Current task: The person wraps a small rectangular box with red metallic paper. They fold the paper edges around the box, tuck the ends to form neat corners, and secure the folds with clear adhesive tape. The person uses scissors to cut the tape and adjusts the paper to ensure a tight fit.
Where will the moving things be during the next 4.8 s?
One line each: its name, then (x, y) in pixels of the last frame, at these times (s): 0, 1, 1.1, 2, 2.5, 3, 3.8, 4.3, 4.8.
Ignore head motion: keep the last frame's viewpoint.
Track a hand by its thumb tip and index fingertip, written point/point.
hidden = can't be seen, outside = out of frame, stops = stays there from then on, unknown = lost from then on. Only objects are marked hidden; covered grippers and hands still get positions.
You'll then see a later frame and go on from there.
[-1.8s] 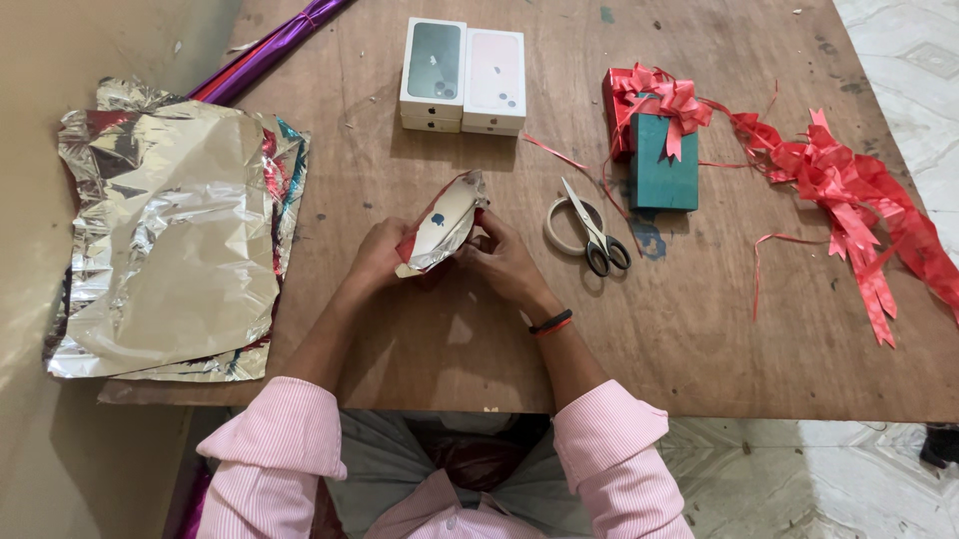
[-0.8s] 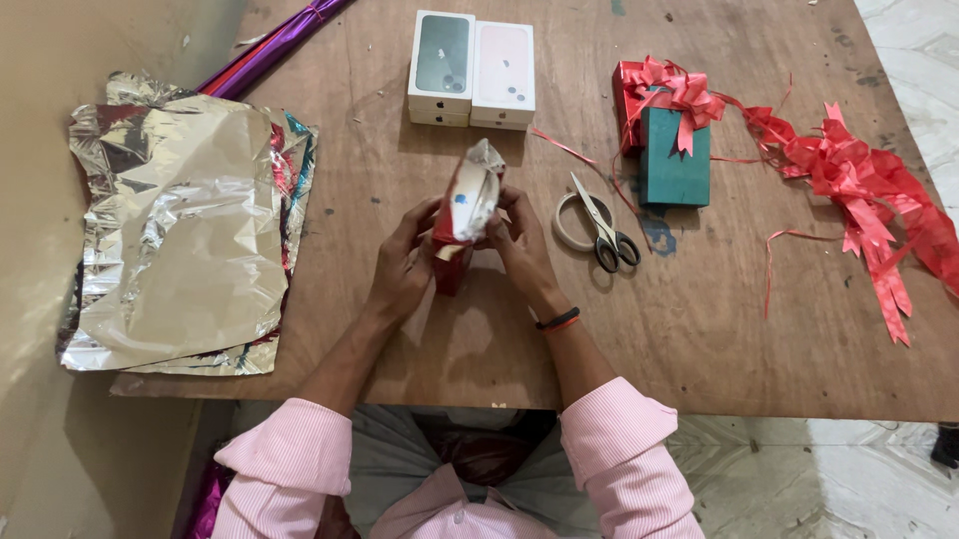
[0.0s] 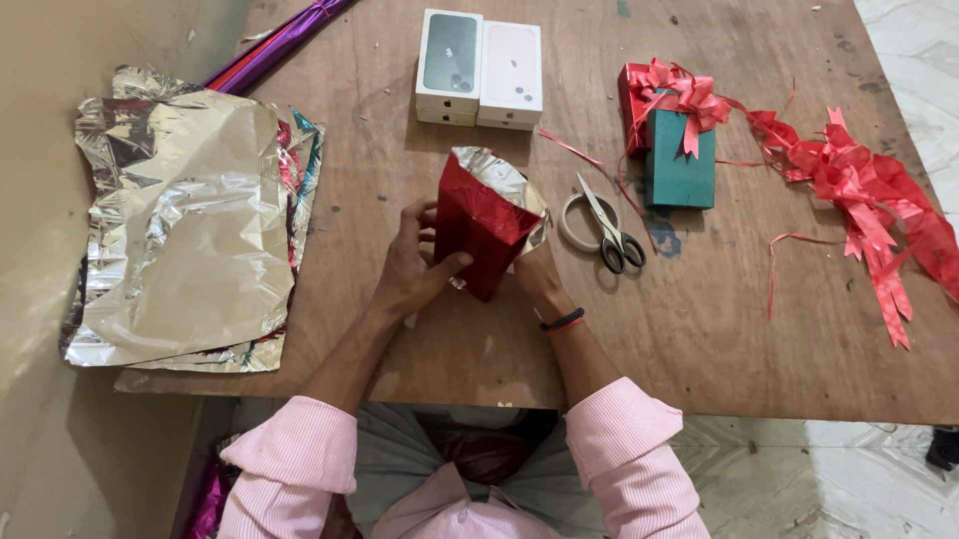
left hand: (468, 257)/(436, 205) (462, 252)/(433, 220) (462, 252)/(432, 222) stops
right hand: (507, 221)/(501, 193) (496, 236)/(501, 187) (529, 226)/(509, 170) (477, 192)/(478, 183) (537, 174)/(547, 182) (557, 231)/(510, 189) (483, 217)/(519, 206) (483, 177)/(480, 152) (516, 196)/(502, 169)

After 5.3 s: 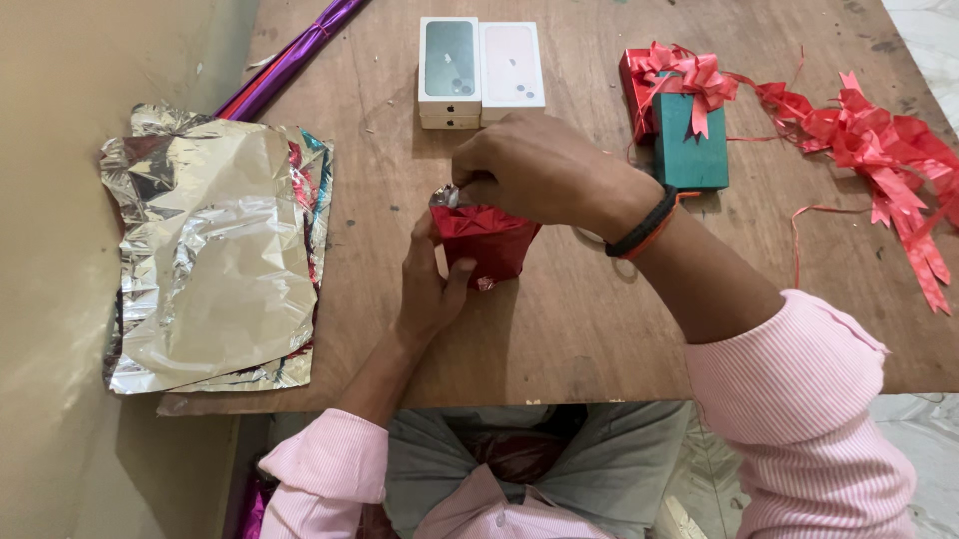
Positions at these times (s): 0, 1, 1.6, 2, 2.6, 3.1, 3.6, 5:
left hand: (475, 254)/(438, 202) (468, 243)/(433, 187) (464, 247)/(418, 192) (462, 246)/(425, 196) (459, 248)/(431, 207) (462, 250)/(444, 216) (456, 248)/(448, 216) (462, 248)/(470, 215)
right hand: (466, 193)/(472, 188) (450, 204)/(453, 194) (512, 198)/(489, 166) (503, 168)/(488, 159) (455, 228)/(481, 221) (433, 195)/(475, 218) (466, 259)/(486, 224) (515, 250)/(532, 215)

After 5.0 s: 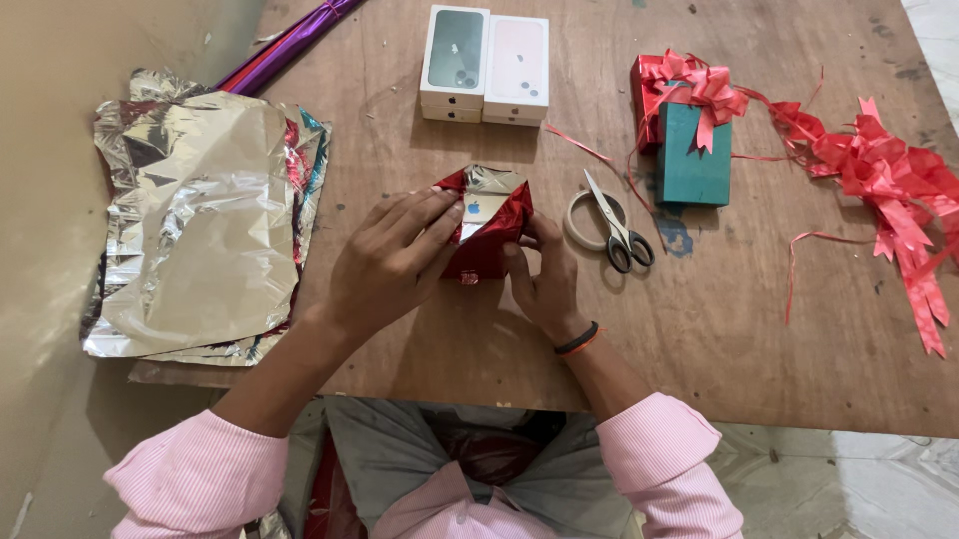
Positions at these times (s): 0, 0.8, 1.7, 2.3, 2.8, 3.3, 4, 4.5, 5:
left hand: (451, 238)/(460, 205) (446, 248)/(458, 226) (475, 254)/(498, 210) (481, 254)/(489, 222) (475, 267)/(476, 243) (488, 248)/(476, 230) (479, 252)/(489, 219) (487, 276)/(471, 215) (450, 258)/(436, 219)
right hand: (508, 245)/(528, 210) (514, 245)/(532, 206) (517, 251)/(519, 218) (517, 256)/(515, 222) (514, 250)/(514, 222) (516, 247)/(514, 221) (524, 252)/(514, 223) (510, 252)/(513, 217) (523, 255)/(523, 221)

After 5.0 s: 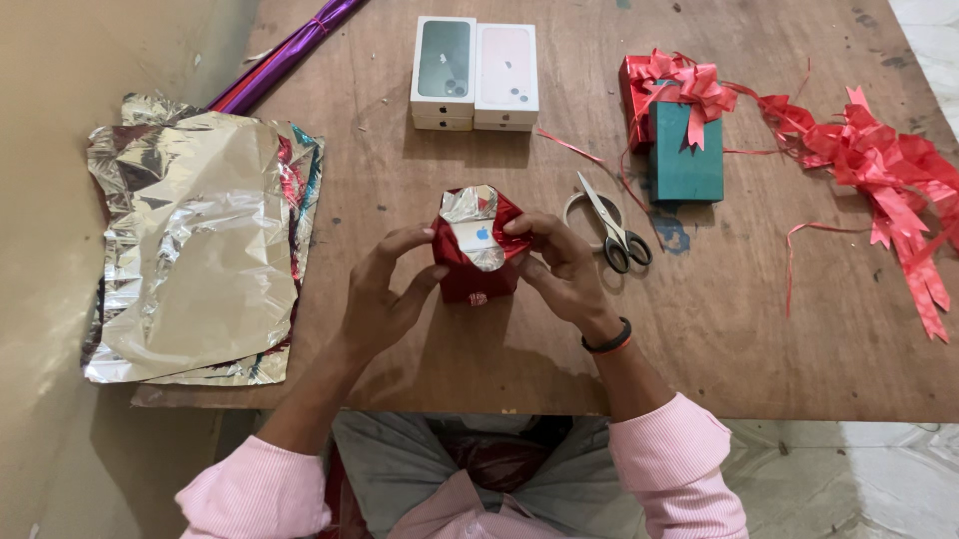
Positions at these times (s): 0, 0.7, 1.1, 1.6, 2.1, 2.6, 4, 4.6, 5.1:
left hand: (443, 268)/(427, 231) (456, 270)/(461, 246) (461, 273)/(465, 255) (459, 258)/(464, 245) (461, 261)/(465, 245) (452, 248)/(463, 236) (452, 218)/(465, 214) (476, 211)/(476, 165) (435, 179)/(441, 157)
right hand: (517, 261)/(514, 228) (521, 269)/(520, 243) (520, 264)/(517, 248) (519, 259)/(515, 245) (518, 260)/(512, 245) (522, 251)/(511, 235) (514, 238)/(517, 193) stops

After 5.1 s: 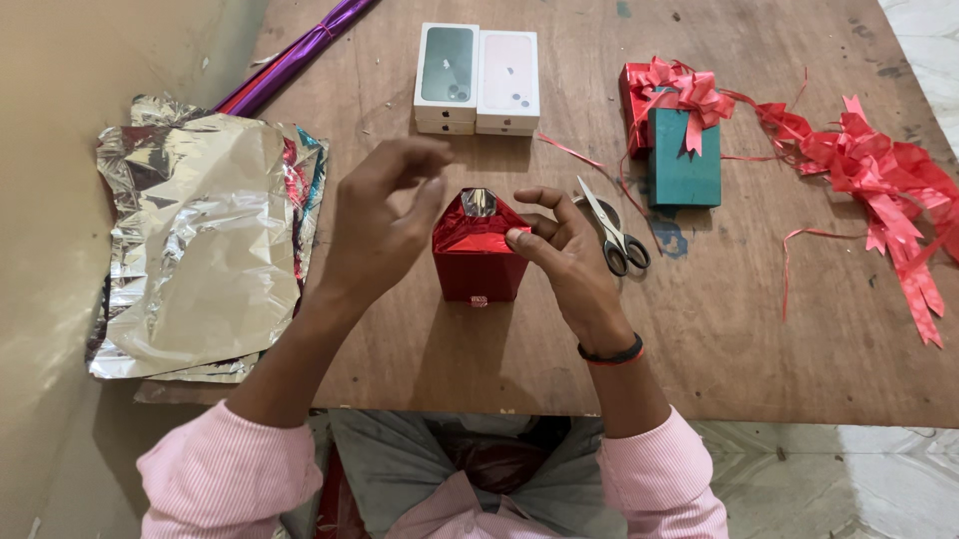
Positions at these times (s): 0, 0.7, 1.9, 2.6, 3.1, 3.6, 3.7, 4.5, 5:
left hand: (436, 181)/(442, 159) (439, 267)/(434, 231) (456, 264)/(460, 247) (454, 244)/(462, 225) (452, 245)/(433, 220) (449, 267)/(444, 235) (450, 266)/(447, 236) (458, 261)/(460, 249) (452, 238)/(452, 204)
right hand: (515, 235)/(518, 197) (537, 266)/(561, 217) (519, 266)/(518, 244) (518, 238)/(528, 197) (519, 239)/(527, 204) (525, 277)/(538, 244) (529, 275)/(539, 244) (522, 262)/(519, 247) (524, 246)/(532, 198)

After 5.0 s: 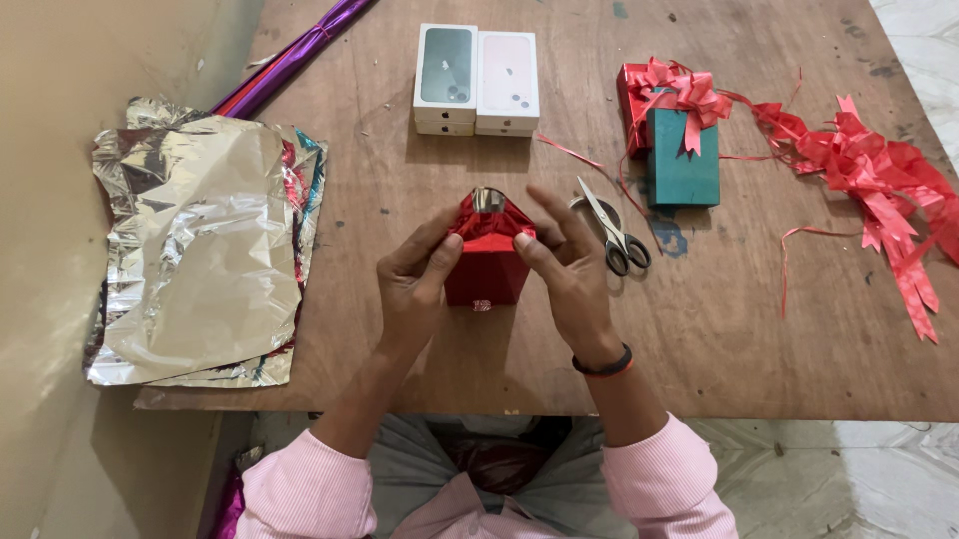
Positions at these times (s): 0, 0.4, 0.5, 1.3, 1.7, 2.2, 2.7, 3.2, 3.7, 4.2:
left hand: (455, 239)/(454, 205) (469, 241)/(477, 220) (468, 239)/(479, 230) (462, 240)/(477, 229) (464, 238)/(477, 227) (459, 241)/(472, 226) (455, 240)/(472, 224) (463, 239)/(469, 232) (463, 247)/(471, 240) (450, 241)/(466, 250)
right hand: (527, 246)/(535, 198) (522, 242)/(526, 193) (523, 242)/(522, 196) (520, 241)/(505, 234) (516, 236)/(506, 232) (519, 238)/(504, 229) (517, 237)/(508, 230) (517, 237)/(506, 228) (522, 242)/(511, 236) (530, 246)/(509, 245)

